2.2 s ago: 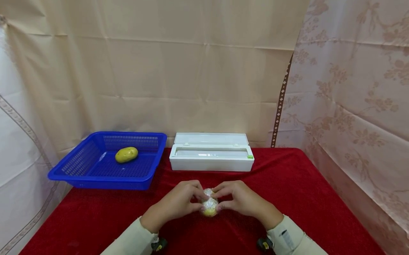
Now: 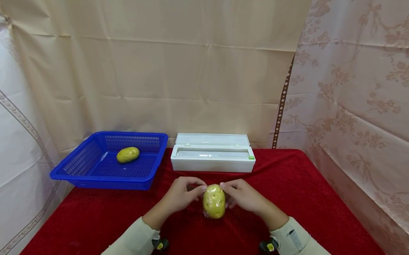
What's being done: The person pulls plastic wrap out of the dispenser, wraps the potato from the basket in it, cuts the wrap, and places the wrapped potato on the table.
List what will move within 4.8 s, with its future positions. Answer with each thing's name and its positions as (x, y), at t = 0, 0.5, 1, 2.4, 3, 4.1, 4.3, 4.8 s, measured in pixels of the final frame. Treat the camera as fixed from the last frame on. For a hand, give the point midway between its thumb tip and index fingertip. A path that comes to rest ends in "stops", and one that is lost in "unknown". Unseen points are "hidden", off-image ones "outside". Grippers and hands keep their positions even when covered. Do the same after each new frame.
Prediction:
yellow potato in plastic wrap: (214, 201) (217, 197) (217, 199) (215, 199) (229, 192) (262, 178) (265, 177) (274, 181)
left hand: (208, 188) (211, 196) (211, 198) (211, 199) (225, 191) (257, 178) (259, 176) (266, 182)
right hand: (219, 190) (220, 189) (221, 187) (218, 194) (232, 186) (266, 176) (269, 173) (279, 177)

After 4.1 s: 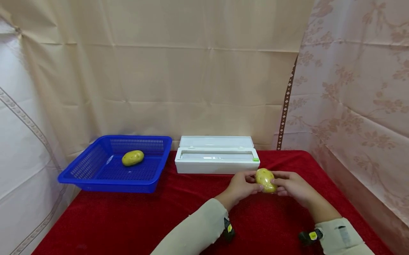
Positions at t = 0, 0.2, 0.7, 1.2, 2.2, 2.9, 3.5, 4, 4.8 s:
yellow potato in plastic wrap: (267, 181) (269, 178) (278, 183) (281, 185) stops
left hand: (262, 181) (264, 178) (271, 184) (274, 186) (242, 176) (199, 152) (189, 151) (190, 156) (189, 154)
right hand: (270, 178) (274, 175) (284, 179) (288, 180) (285, 175) (267, 161) (252, 153) (246, 157) (246, 159)

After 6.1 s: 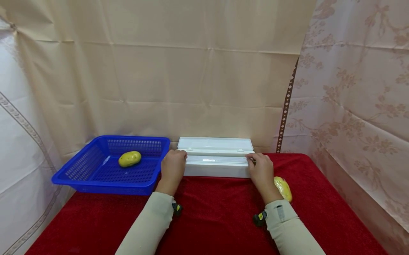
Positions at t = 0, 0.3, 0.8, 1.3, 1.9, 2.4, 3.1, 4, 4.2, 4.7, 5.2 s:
clear plastic wrap sheet: (217, 159) (217, 159) (216, 157) (217, 155) (216, 152) (216, 151) (217, 148) stops
left hand: (187, 156) (185, 156) (183, 151) (181, 147) (179, 144) (177, 141) (175, 138) (171, 133) (170, 132) (168, 131) (165, 130)
right hand: (248, 158) (250, 158) (252, 156) (253, 152) (256, 148) (257, 146) (262, 142) (267, 138) (269, 137) (273, 136) (277, 136)

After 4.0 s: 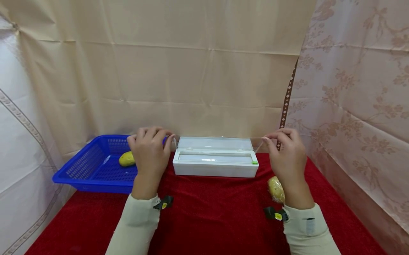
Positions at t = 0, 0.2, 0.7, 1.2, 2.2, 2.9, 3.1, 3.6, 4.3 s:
clear plastic wrap sheet: (217, 147) (217, 147) (218, 145) (219, 146) (219, 152) (219, 182) (218, 194) (216, 204) (216, 206)
left hand: (171, 132) (171, 132) (169, 130) (166, 130) (163, 142) (165, 196) (163, 217) (167, 245) (173, 245)
right hand: (267, 138) (268, 137) (272, 136) (276, 136) (283, 153) (284, 211) (279, 232) (266, 252) (262, 251)

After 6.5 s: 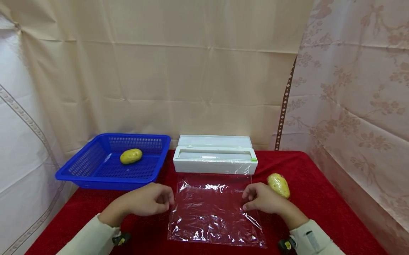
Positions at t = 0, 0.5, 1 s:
left hand: (170, 206) (161, 150) (149, 129)

